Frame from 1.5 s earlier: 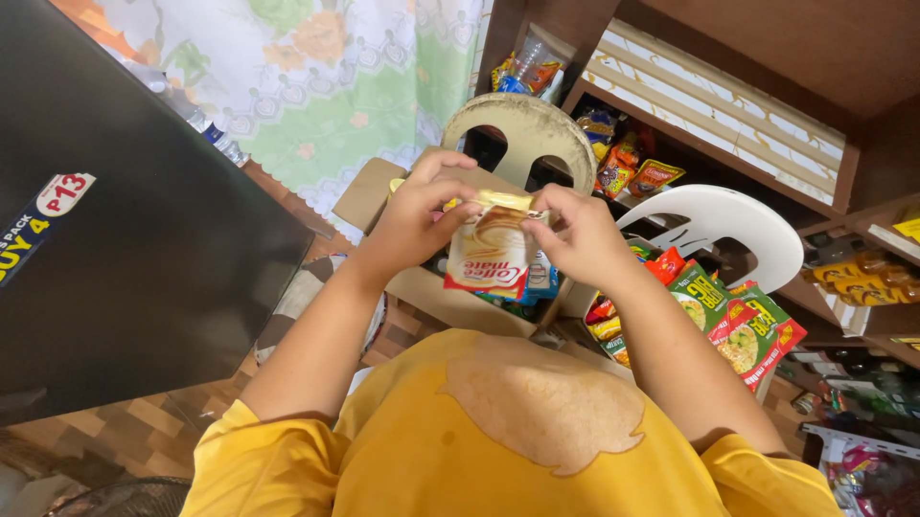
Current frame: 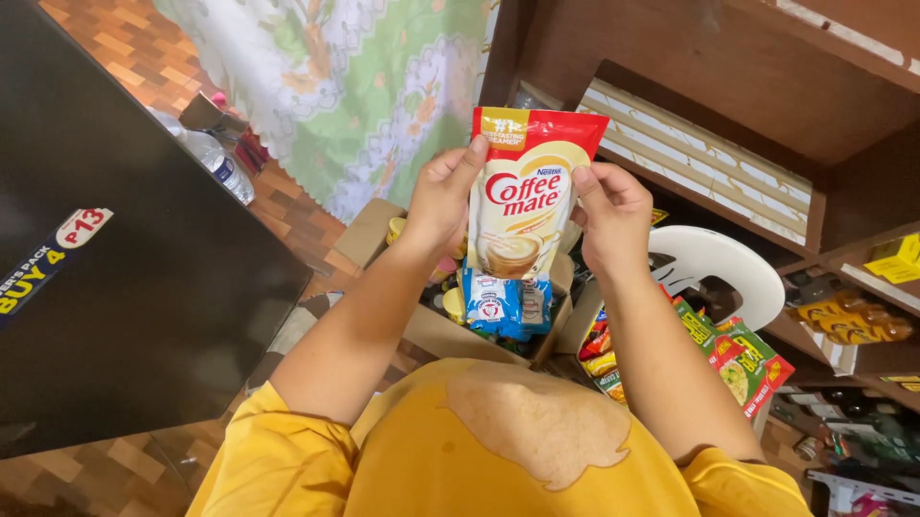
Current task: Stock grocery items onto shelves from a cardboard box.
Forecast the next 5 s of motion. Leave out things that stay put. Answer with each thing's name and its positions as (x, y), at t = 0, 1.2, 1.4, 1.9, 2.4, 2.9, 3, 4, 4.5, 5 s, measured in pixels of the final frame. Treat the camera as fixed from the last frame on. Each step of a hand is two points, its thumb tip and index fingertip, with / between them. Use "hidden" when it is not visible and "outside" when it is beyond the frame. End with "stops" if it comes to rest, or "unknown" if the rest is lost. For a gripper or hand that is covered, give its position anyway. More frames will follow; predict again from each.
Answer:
red and cream Coffee mate pouch: (525, 194) (546, 212) (589, 205) (711, 226) (870, 187) outside outside outside outside outside
left hand: (475, 143)/(499, 151) (515, 152)/(525, 151) (547, 157)/(556, 148) (684, 143)/(695, 145) (858, 97)/(867, 110) outside outside outside outside outside
right hand: (581, 174)/(576, 171) (605, 180)/(598, 175) (642, 176)/(637, 170) (769, 207)/(756, 187) (879, 214)/(886, 180) (875, 222)/(881, 192) outside outside outside outside

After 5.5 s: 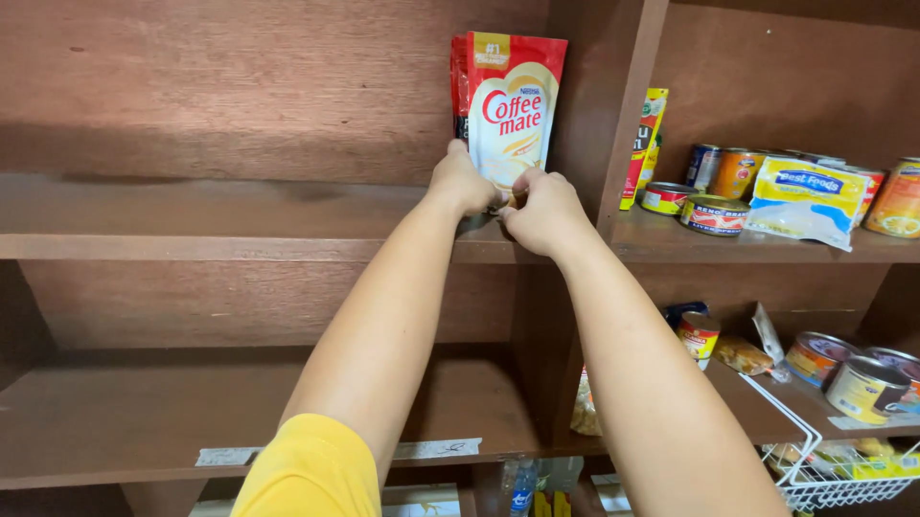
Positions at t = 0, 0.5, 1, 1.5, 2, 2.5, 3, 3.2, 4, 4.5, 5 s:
red and cream Coffee mate pouch: (513, 118) (512, 123) (521, 126) (521, 125) (522, 128) (524, 123) (505, 139) (503, 142) hidden hidden hidden
left hand: (508, 196)/(470, 155) (500, 200)/(469, 163) (501, 201)/(478, 165) (491, 190)/(475, 165) (487, 192)/(460, 165) (477, 170)/(465, 151) (459, 224)/(459, 195) (402, 309)/(402, 275) outside outside outside
right hand: (504, 214)/(520, 191) (508, 213)/(518, 200) (508, 213)/(520, 201) (509, 212)/(520, 200) (510, 213)/(521, 201) (522, 197)/(524, 190) (502, 225)/(511, 205) (472, 287)/(486, 242) outside outside outside

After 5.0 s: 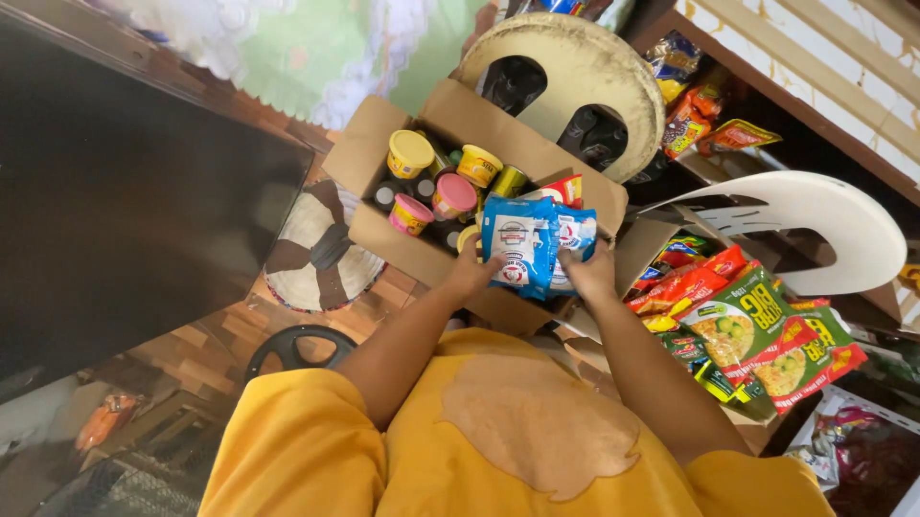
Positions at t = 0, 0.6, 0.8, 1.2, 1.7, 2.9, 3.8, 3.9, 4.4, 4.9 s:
red and cream Coffee mate pouch: (555, 194) (555, 194) (555, 194) (524, 223) (529, 252) (511, 297) (492, 280) (494, 294) (461, 308) (422, 301)
blue Bear Brand milk pouch: (572, 244) (527, 243) (489, 216) (472, 199) (430, 245) stops
stack of blue Bear Brand milk pouches: (517, 244) (470, 225) (433, 195) (422, 169) (422, 170) hidden hidden hidden hidden hidden
left hand: (504, 257)/(486, 232) (452, 243)/(446, 222) (423, 215)/(407, 182) (443, 209)/(430, 184) (436, 219)/(421, 194) (537, 238)/(516, 143) (453, 199)/(448, 170) (469, 239)/(467, 210) (472, 240)/(482, 225) (457, 216)/(450, 200)
right hand: (561, 244)/(578, 235) (522, 236)/(522, 227) (489, 210)/(492, 203) (552, 197)/(579, 185) (551, 238)/(558, 239) (553, 209)/(559, 164) (544, 205)/(559, 190) (571, 187)/(575, 178) (511, 194)/(510, 177) (509, 233)/(504, 197)

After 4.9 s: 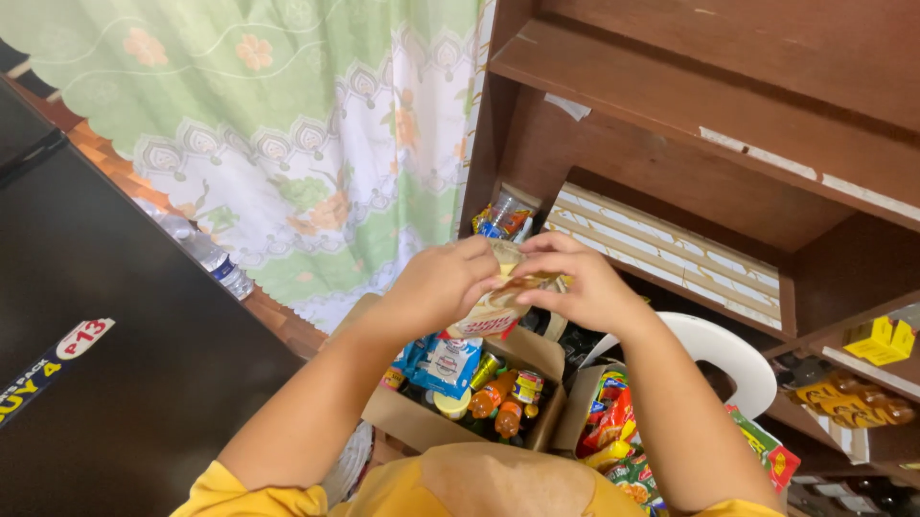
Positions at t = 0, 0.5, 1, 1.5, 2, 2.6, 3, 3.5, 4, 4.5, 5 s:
red and cream Coffee mate pouch: (492, 303) (523, 265) (494, 205) (592, 237) (714, 227) (902, 194) outside outside outside outside outside
left hand: (497, 284)/(492, 279) (457, 241)/(440, 205) (455, 199)/(472, 184) (548, 197)/(562, 197) (663, 176)/(681, 183) (857, 109)/(872, 115) outside outside outside outside outside
right hand: (525, 297)/(520, 277) (565, 244)/(570, 252) (567, 262)/(581, 229) (641, 225)/(625, 218) (764, 210)/(742, 201) outside outside outside outside outside outside

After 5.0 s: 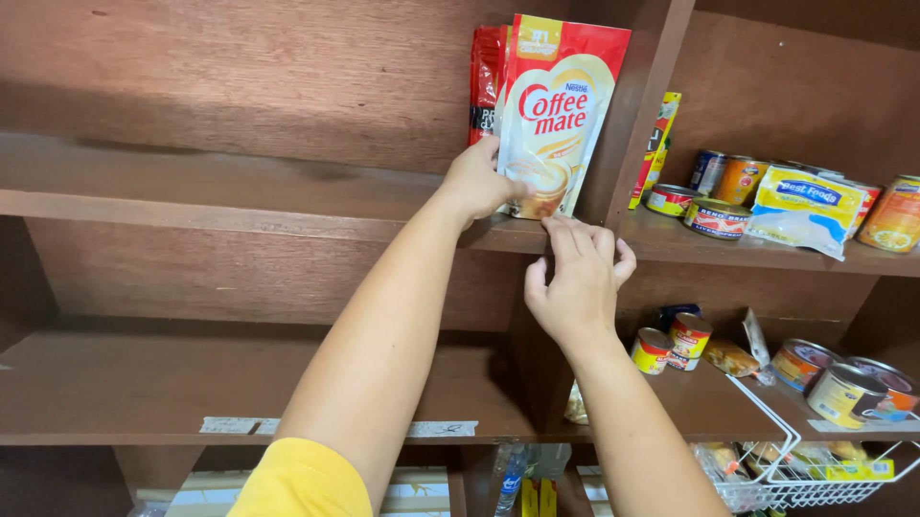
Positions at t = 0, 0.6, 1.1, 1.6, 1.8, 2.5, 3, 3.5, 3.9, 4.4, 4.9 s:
red and cream Coffee mate pouch: (555, 119) (554, 122) (550, 123) (553, 122) (552, 121) (543, 134) (543, 134) (543, 134) hidden hidden hidden
left hand: (533, 190)/(521, 151) (535, 205)/(508, 158) (535, 204)/(506, 153) (529, 208)/(501, 150) (525, 182)/(494, 147) (519, 167)/(513, 136) (392, 345)/(387, 294) outside outside outside outside
right hand: (542, 264)/(549, 222) (545, 272)/(550, 226) (543, 270)/(551, 226) (548, 270)/(552, 228) (548, 269)/(553, 228) (546, 272)/(553, 224) (469, 347)/(492, 282) outside/(247, 508) outside outside outside

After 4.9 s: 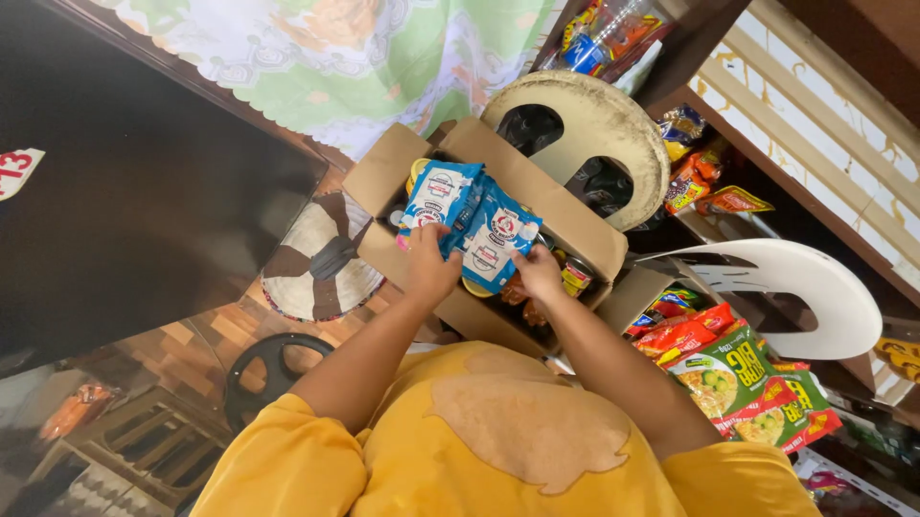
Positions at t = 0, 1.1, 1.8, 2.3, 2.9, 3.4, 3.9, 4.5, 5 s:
blue Bear Brand milk pouch: (493, 240) (715, 311) (740, 335) (721, 341) hidden (796, 472) (698, 323) (777, 389) (813, 396)
left hand: (455, 253)/(444, 229) (563, 233)/(573, 222) (556, 226)/(567, 208) (540, 206)/(568, 190) (527, 171)/(542, 146) (526, 182)/(553, 146) (536, 236)/(551, 155) (567, 185)/(575, 172) (559, 185)/(579, 159)
right hand: (511, 251)/(516, 257) (639, 232)/(612, 214) (630, 230)/(641, 217) (628, 235)/(646, 215) (687, 216)/(677, 185) (684, 221)/(674, 194) (720, 228)/(710, 200) (621, 253)/(655, 200) (640, 236)/(668, 208)

